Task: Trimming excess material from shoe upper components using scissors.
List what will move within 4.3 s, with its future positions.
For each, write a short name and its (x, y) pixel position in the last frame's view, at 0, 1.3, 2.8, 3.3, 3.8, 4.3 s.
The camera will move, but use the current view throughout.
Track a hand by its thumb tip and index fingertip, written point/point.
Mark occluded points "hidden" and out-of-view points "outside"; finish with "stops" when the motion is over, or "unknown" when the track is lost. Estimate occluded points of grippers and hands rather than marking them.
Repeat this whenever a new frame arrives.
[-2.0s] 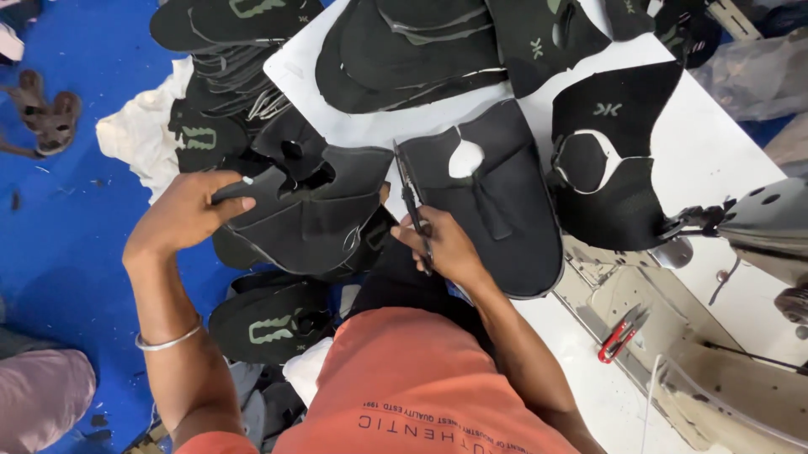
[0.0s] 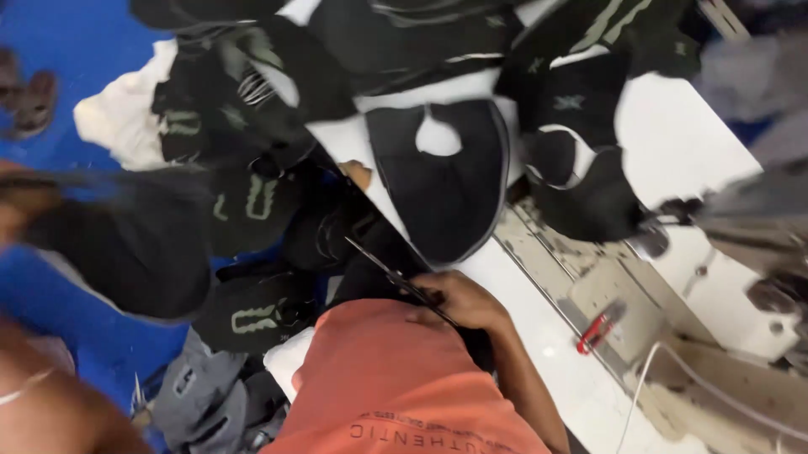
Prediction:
black scissors: (401, 282) (306, 235) (459, 240) (449, 250) (461, 224) (448, 176)
black shoe upper with gray lining: hidden (205, 291) (427, 187) outside hidden hidden
black shoe upper with gray lining: (442, 183) (442, 183) (442, 183) (442, 183) (442, 183) (486, 198)
right hand: (411, 316)/(405, 292) (305, 269)/(303, 262) (444, 301)/(437, 239) (427, 293)/(430, 259) (444, 254)/(450, 235) (425, 211)/(451, 199)

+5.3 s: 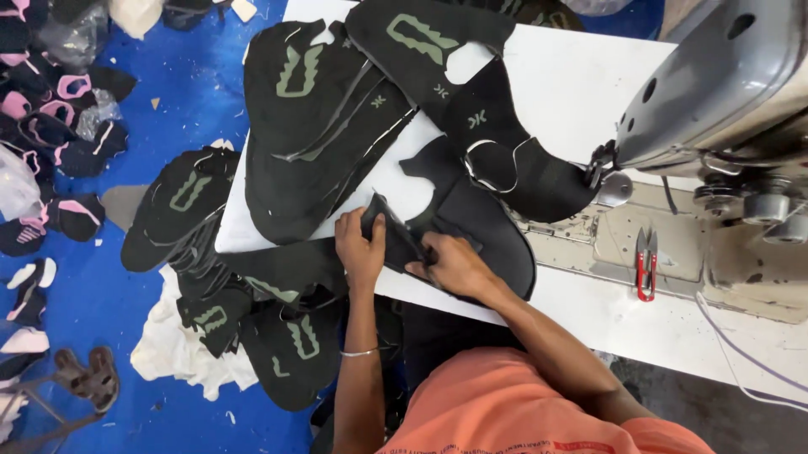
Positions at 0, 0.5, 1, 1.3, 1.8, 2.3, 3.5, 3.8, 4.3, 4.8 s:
black scissors: (409, 238) (450, 222) (432, 215) (428, 223) (406, 254) (426, 258) (463, 239) (485, 244) (483, 249) (479, 304)
black shoe upper with gray lining: (461, 233) (432, 246) (448, 239) (448, 239) (448, 239) (448, 239) (448, 239) (448, 239) (460, 233) (355, 312)
black shoe upper with green print: (284, 274) (284, 274) (311, 280) (305, 270) (289, 273) (222, 146) (417, 40) stops
left hand: (380, 215)/(366, 209) (379, 236)/(367, 224) (338, 282)/(298, 269) (309, 273)/(304, 263) (288, 282)/(298, 284) (273, 222)/(237, 204) (385, 114)/(337, 55) (443, 152)/(416, 133) (448, 153)/(438, 149) (367, 252)/(357, 254)
right hand: (409, 267)/(430, 255) (439, 248)/(464, 239) (432, 252)/(454, 237) (431, 260)/(452, 245) (408, 287)/(435, 281) (429, 296)/(427, 281) (450, 269)/(453, 262) (472, 267)/(470, 262) (478, 284)/(474, 271) (489, 342)/(476, 319)

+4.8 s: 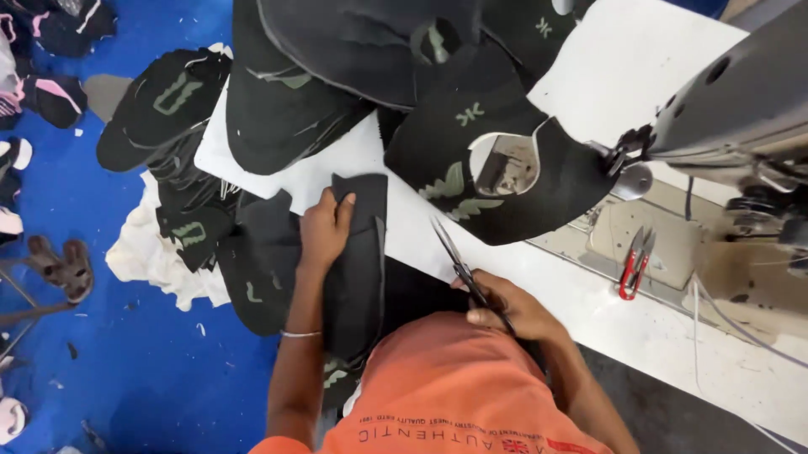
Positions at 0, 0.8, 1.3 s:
black scissors: (465, 274) (420, 206) (421, 200)
black shoe upper with gray lining: (328, 259) (310, 255) hidden
left hand: (358, 198)/(348, 197) (322, 187)/(302, 203) unknown
right hand: (467, 313)/(459, 288) (409, 227)/(418, 226) (409, 221)/(417, 219)

